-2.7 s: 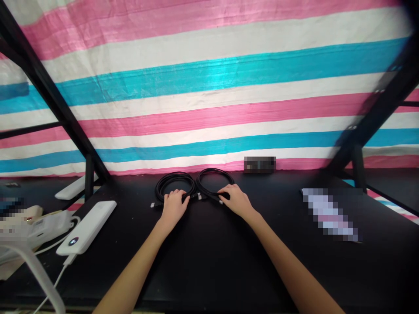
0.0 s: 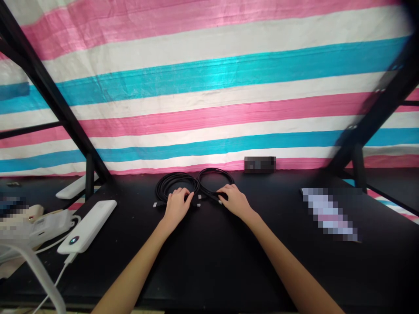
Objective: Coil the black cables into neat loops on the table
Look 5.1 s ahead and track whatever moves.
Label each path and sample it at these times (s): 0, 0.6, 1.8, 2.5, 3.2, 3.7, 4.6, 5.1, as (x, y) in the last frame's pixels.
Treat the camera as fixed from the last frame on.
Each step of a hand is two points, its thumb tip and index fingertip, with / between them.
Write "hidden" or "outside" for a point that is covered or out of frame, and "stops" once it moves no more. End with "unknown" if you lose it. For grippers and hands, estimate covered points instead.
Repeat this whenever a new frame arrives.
coiled black cable: (178, 188) (177, 186) (185, 189) (191, 192) (197, 193) (197, 196) (205, 200) (205, 206)
left hand: (192, 193)/(190, 198) (179, 182)/(180, 187) (190, 188)/(188, 194) (192, 190)/(192, 197) (209, 204)/(204, 211) (183, 186)/(177, 178) (188, 182)/(189, 187) (189, 180)/(192, 196)
right hand: (220, 195)/(217, 194) (220, 196)/(217, 194) (218, 199)/(215, 194) (221, 197)/(215, 193) (215, 186)/(212, 181) (216, 182)/(212, 180) (219, 179)/(216, 189) (212, 186)/(210, 186)

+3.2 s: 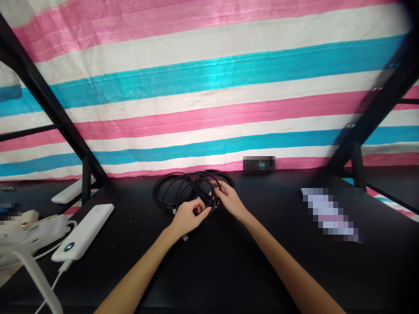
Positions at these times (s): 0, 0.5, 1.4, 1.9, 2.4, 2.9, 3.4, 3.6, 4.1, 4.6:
coiled black cable: (196, 195) (195, 198) (204, 203) (203, 208) (205, 214) (207, 219) (208, 213) (208, 205) (212, 187) (216, 181)
left hand: (208, 206)/(203, 213) (181, 188)/(175, 180) (186, 185)/(187, 189) (186, 182)/(190, 199) (189, 186)/(187, 201) (192, 190)/(192, 199) (184, 184)/(192, 197) (183, 182)/(197, 192) (181, 181)/(196, 186) (191, 188)/(203, 220)
right hand: (213, 188)/(210, 183) (215, 184)/(210, 181) (218, 181)/(215, 191) (211, 188)/(208, 187) (209, 191)/(209, 182) (210, 191)/(208, 189) (213, 185)/(212, 183) (217, 182)/(216, 181) (233, 174)/(237, 183) (242, 170)/(242, 182)

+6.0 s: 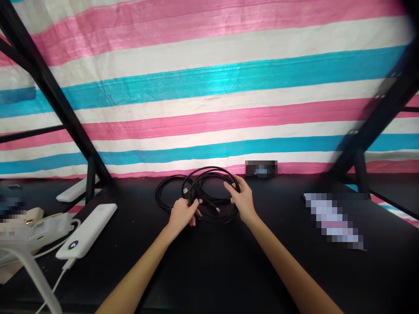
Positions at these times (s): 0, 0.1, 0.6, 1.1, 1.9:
coiled black cable: (211, 193) (210, 193) (208, 196) (209, 199) (207, 215)
left hand: (199, 200)/(199, 215) (198, 199)/(193, 216) (192, 194)/(186, 198) (195, 190)/(189, 209) (196, 199)/(188, 208)
right hand: (224, 182)/(229, 176) (225, 181)/(225, 178) (224, 184)/(221, 186) unknown

